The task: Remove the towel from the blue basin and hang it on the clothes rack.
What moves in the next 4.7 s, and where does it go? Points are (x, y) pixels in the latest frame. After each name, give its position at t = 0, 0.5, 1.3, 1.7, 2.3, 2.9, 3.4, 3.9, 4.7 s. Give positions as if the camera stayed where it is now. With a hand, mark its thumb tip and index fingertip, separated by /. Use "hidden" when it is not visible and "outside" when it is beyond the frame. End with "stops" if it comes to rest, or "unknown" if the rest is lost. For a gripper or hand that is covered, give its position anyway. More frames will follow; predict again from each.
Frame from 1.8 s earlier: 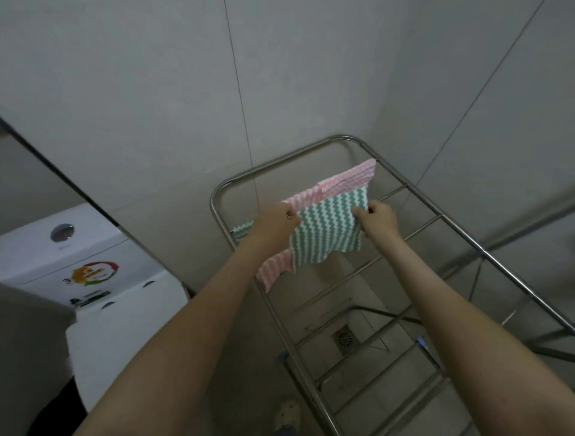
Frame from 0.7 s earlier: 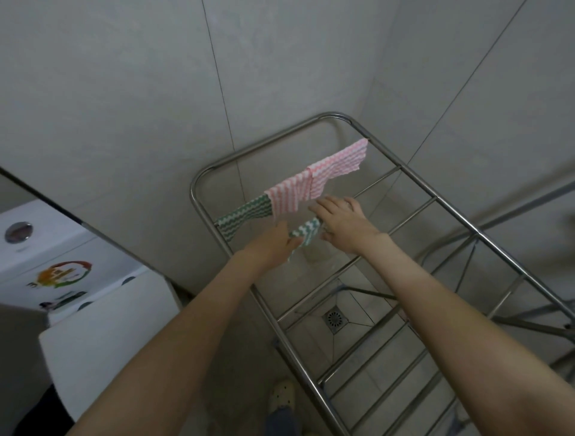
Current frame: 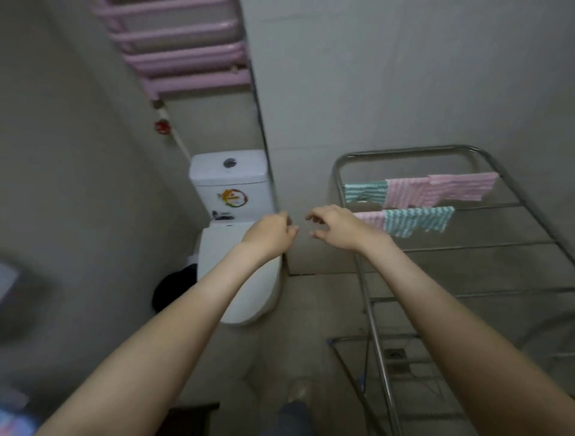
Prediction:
pink zigzag towel: hidden outside outside outside (184, 253) (414, 192) (446, 213) (432, 209) (436, 224)
left hand: (296, 224)/(288, 223) (32, 363)/(39, 352) outside outside (175, 260)/(179, 253) (397, 187)/(387, 177) (442, 190)/(438, 187) (422, 186)/(416, 182) (432, 207)/(421, 197)
right hand: (309, 232)/(306, 217) (66, 351)/(50, 330) outside outside (229, 235)/(215, 233) (469, 175)/(465, 172) (503, 187)/(498, 190) (457, 202)/(456, 174) (435, 214)/(441, 196)

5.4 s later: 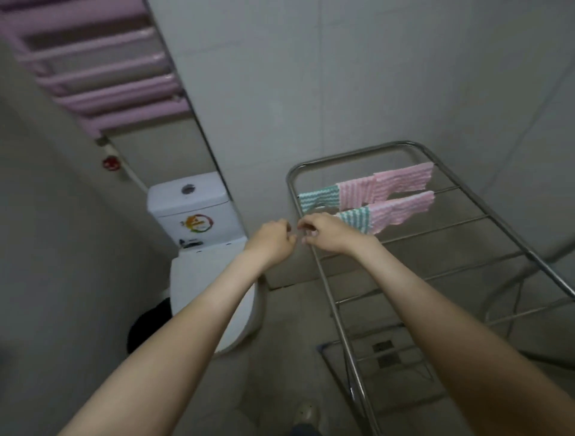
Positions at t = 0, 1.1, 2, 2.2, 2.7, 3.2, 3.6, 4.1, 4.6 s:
green zigzag towel: outside outside outside outside outside (103, 371) (248, 250) (389, 169) (433, 181)
green zigzag towel: hidden hidden hidden outside (212, 427) stops
left hand: (293, 233)/(287, 228) outside outside outside outside (79, 314)/(84, 315) (225, 220)/(216, 235) (362, 161)/(358, 164) (407, 172)/(399, 175)
right hand: (302, 238)/(298, 225) outside outside outside outside/(19, 358) (166, 311)/(174, 318) (300, 218)/(295, 221) (439, 160)/(432, 150) (474, 181)/(469, 179)

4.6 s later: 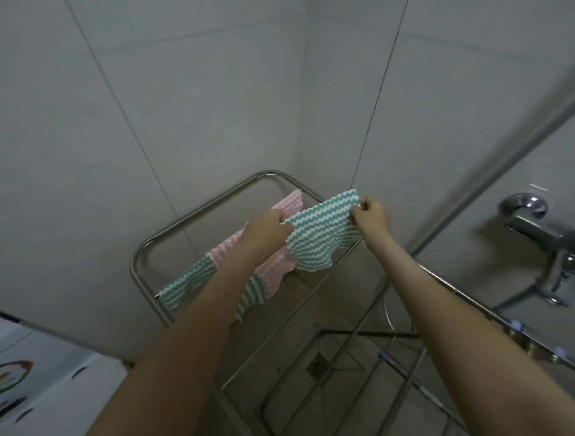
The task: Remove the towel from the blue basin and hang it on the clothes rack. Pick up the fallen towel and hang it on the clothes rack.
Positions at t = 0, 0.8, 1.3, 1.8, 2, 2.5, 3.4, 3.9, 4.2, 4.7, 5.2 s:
green zigzag towel: (322, 229) (311, 227) (307, 233) (303, 234) (299, 233) (327, 278) stops
left hand: (292, 225)/(285, 231) (301, 220)/(284, 211) (299, 236)/(289, 242) (295, 236)/(286, 236) (280, 237)/(275, 241) (191, 319)/(193, 321) outside outside outside outside outside
right hand: (353, 210)/(349, 212) (317, 222)/(315, 208) (318, 227)/(312, 214) (317, 227)/(308, 211) (301, 237)/(299, 222) (224, 321)/(220, 308) outside outside outside outside outside

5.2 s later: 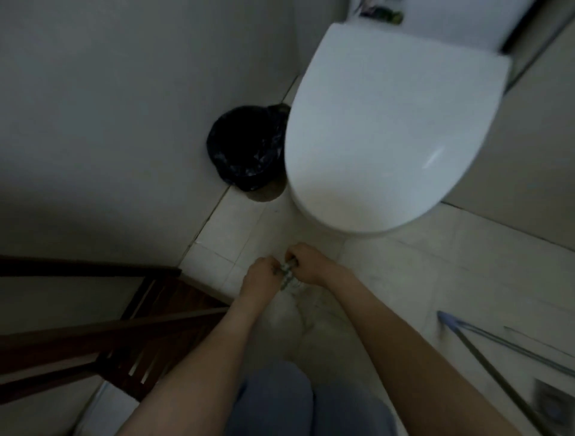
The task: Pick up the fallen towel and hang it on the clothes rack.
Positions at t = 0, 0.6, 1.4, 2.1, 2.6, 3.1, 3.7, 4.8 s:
right hand: (293, 267)/(289, 258) (555, 156)/(549, 117) unknown

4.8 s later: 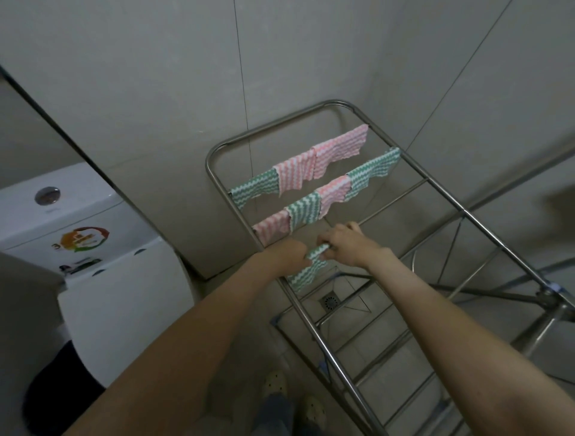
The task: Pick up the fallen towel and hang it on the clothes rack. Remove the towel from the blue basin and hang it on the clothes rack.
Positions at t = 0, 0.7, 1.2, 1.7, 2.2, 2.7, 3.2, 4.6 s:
green zigzag towel: (309, 268) (324, 274) stops
left hand: (311, 256)/(298, 258) (123, 371)/(80, 347) unknown
right hand: (319, 253)/(317, 242) (141, 376)/(99, 325) unknown

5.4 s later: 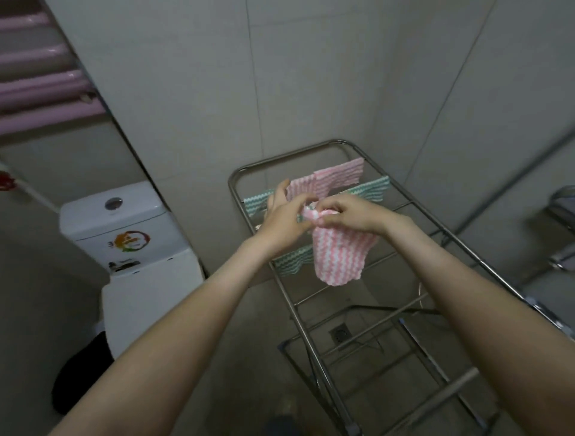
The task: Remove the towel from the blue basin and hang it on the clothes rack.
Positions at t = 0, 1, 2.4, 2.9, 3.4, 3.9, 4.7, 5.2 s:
pink zigzag towel: (340, 249) (337, 222) (323, 241) (341, 255) hidden hidden hidden hidden
left hand: (315, 220)/(316, 201) (322, 212)/(319, 212) (319, 237)/(311, 233) (206, 281)/(192, 271) outside unknown
right hand: (317, 224)/(315, 222) (370, 210)/(363, 208) (330, 247)/(320, 224) (218, 284)/(206, 257) outside outside unknown

